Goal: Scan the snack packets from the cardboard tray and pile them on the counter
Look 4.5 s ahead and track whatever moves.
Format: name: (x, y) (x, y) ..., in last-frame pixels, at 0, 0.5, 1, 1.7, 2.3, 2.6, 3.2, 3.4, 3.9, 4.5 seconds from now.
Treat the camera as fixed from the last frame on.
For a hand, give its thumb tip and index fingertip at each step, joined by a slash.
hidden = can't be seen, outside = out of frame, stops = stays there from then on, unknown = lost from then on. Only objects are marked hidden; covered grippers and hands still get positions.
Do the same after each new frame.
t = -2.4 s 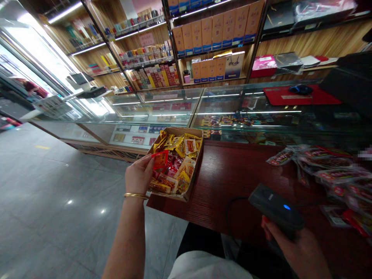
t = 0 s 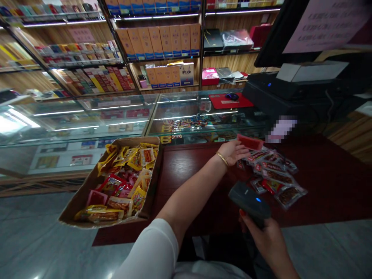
black handheld barcode scanner: (249, 202) (225, 197) (222, 200) (222, 200) (222, 200) (220, 201) (222, 201) (223, 199) (224, 199) (214, 208)
red snack packet: (110, 184) (110, 184) (107, 187) (157, 178) (170, 189) (175, 185) (189, 207) (189, 203) (174, 184) (168, 184)
left hand: (241, 144)/(244, 143) (135, 191)/(139, 186) (110, 188)/(110, 184) (152, 181)/(154, 178) (167, 185)/(167, 181) (176, 190)/(173, 180) (184, 198)/(189, 190) (184, 196)/(182, 179) (175, 182)/(173, 176) (169, 180)/(169, 173)
right hand: (239, 212)/(239, 218) (218, 212)/(221, 218) (214, 215)/(215, 221) (215, 214)/(217, 220) (215, 214)/(217, 219) (213, 215)/(213, 219) (212, 214)/(215, 219) (213, 208)/(215, 217) (216, 213)/(217, 211) (212, 219)/(211, 214)

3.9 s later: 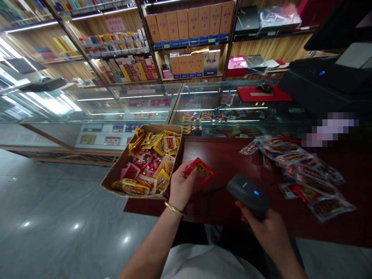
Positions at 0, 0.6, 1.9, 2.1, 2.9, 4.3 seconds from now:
black handheld barcode scanner: (248, 195) (236, 200) (243, 193) (235, 189) (240, 193) (234, 193)
red snack packet: (200, 170) (195, 169) (279, 147) stops
red snack packet: (130, 171) (130, 171) (130, 171) (130, 173) (168, 160) (190, 162)
left hand: (200, 169)/(197, 163) (194, 166)/(194, 159) (163, 171)/(165, 169) (126, 173)/(128, 169) (161, 165)/(160, 163) (196, 173)/(190, 168)
right hand: (239, 206)/(238, 204) (233, 211)/(231, 206) (234, 207)/(236, 210) (228, 203)/(229, 206) (233, 205)/(232, 209) (229, 203)/(229, 209)

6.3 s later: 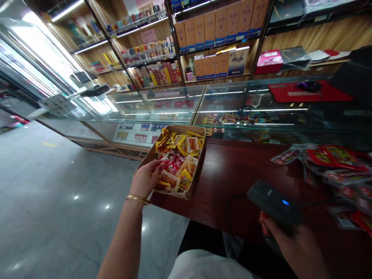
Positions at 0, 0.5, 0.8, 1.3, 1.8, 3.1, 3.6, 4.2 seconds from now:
black handheld barcode scanner: (274, 205) (277, 208) (280, 209) (282, 207) (286, 212) (268, 210) (303, 218) (304, 217)
red snack packet: hidden hidden (166, 165) (169, 156) (208, 182) (207, 171) (253, 165) (330, 155)
left hand: (160, 168)/(164, 164) (167, 171)/(168, 168) (162, 162)/(162, 164) (160, 153)/(159, 151) (201, 160)/(219, 164) (209, 163)/(210, 155) (252, 163)/(249, 157) (268, 163)/(261, 155)
right hand: (261, 219)/(263, 226) (263, 221)/(262, 227) (268, 220)/(266, 226) (269, 218)/(267, 225) (271, 223)/(269, 228) (263, 222)/(264, 231) (290, 227)/(286, 235) (292, 226)/(288, 234)

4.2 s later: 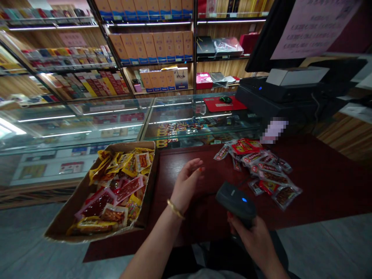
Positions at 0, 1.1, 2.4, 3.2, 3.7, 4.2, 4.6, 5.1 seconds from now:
black handheld barcode scanner: (236, 203) (225, 202) (221, 202) (215, 206) (216, 206) (227, 205) (264, 211) (229, 202)
red snack packet: (96, 203) (101, 201) (131, 200) (169, 190) (174, 187) (188, 187) (247, 148) (256, 157)
left hand: (205, 168)/(201, 161) (92, 210)/(98, 201) (108, 191)/(140, 182) (169, 193)/(168, 180) (173, 196)/(175, 190) (185, 186)/(185, 182) (242, 150)/(245, 149) (133, 202)/(137, 196)
right hand: (229, 215)/(230, 223) (217, 217)/(219, 223) (213, 219)/(217, 226) (209, 222)/(210, 224) (208, 221)/(214, 232) (219, 219)/(222, 228) (249, 220)/(249, 230) (219, 220)/(221, 223)

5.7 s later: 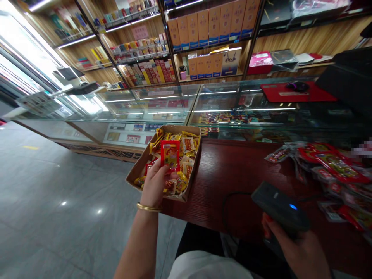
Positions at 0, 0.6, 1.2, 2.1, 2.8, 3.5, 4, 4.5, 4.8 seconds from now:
black handheld barcode scanner: (281, 208) (275, 207) (272, 202) (336, 230) (272, 205) (277, 207) (265, 209) (274, 209) (315, 222)
red snack packet: (170, 156) (212, 173) (223, 176) (322, 152) stops
red snack packet: (151, 167) (151, 167) (151, 167) (151, 167) (156, 167) (206, 170) (209, 168) (216, 170) (280, 158)
left hand: (170, 164)/(171, 158) (212, 182)/(207, 173) (221, 189)/(222, 178) (322, 161)/(318, 159) (154, 171)/(159, 164) (203, 167)/(205, 162) (205, 168)/(206, 161) (216, 169)/(219, 165) (284, 154)/(291, 153)
right hand: (265, 219)/(266, 226) (264, 219)/(265, 228) (259, 211)/(258, 222) (306, 233)/(297, 242) (255, 218)/(256, 221) (262, 218)/(263, 227) (256, 221)/(255, 227) (266, 218)/(267, 230) (297, 228)/(290, 238)

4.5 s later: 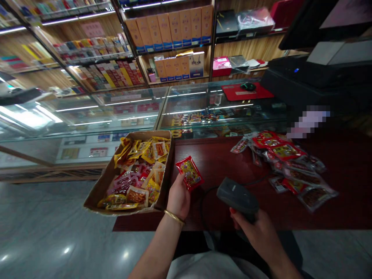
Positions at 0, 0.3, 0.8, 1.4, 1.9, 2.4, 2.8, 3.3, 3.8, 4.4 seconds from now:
black handheld barcode scanner: (238, 198) (266, 202) (250, 197) (230, 194) (234, 194) (241, 188) (232, 190) (233, 193) (231, 194) (242, 194)
red snack packet: (189, 173) (241, 151) (277, 145) stops
red snack packet: hidden hidden hidden (125, 184) (132, 178) (187, 178) (186, 167) (187, 166) (188, 166) (211, 158)
left hand: (187, 172)/(191, 167) (240, 148)/(245, 146) (194, 174)/(197, 170) (125, 191)/(124, 182) (133, 186)/(134, 180) (183, 169)/(195, 177) (187, 170)/(186, 164) (187, 166)/(184, 160) (189, 166)/(185, 159) (213, 161)/(209, 157)
right hand: (231, 209)/(234, 219) (255, 210)/(253, 221) (238, 211)/(239, 213) (222, 211)/(224, 215) (228, 207)/(229, 213) (235, 200)/(237, 208) (229, 202)/(230, 207) (228, 206)/(233, 215) (229, 206)/(228, 207) (238, 205)/(237, 207)

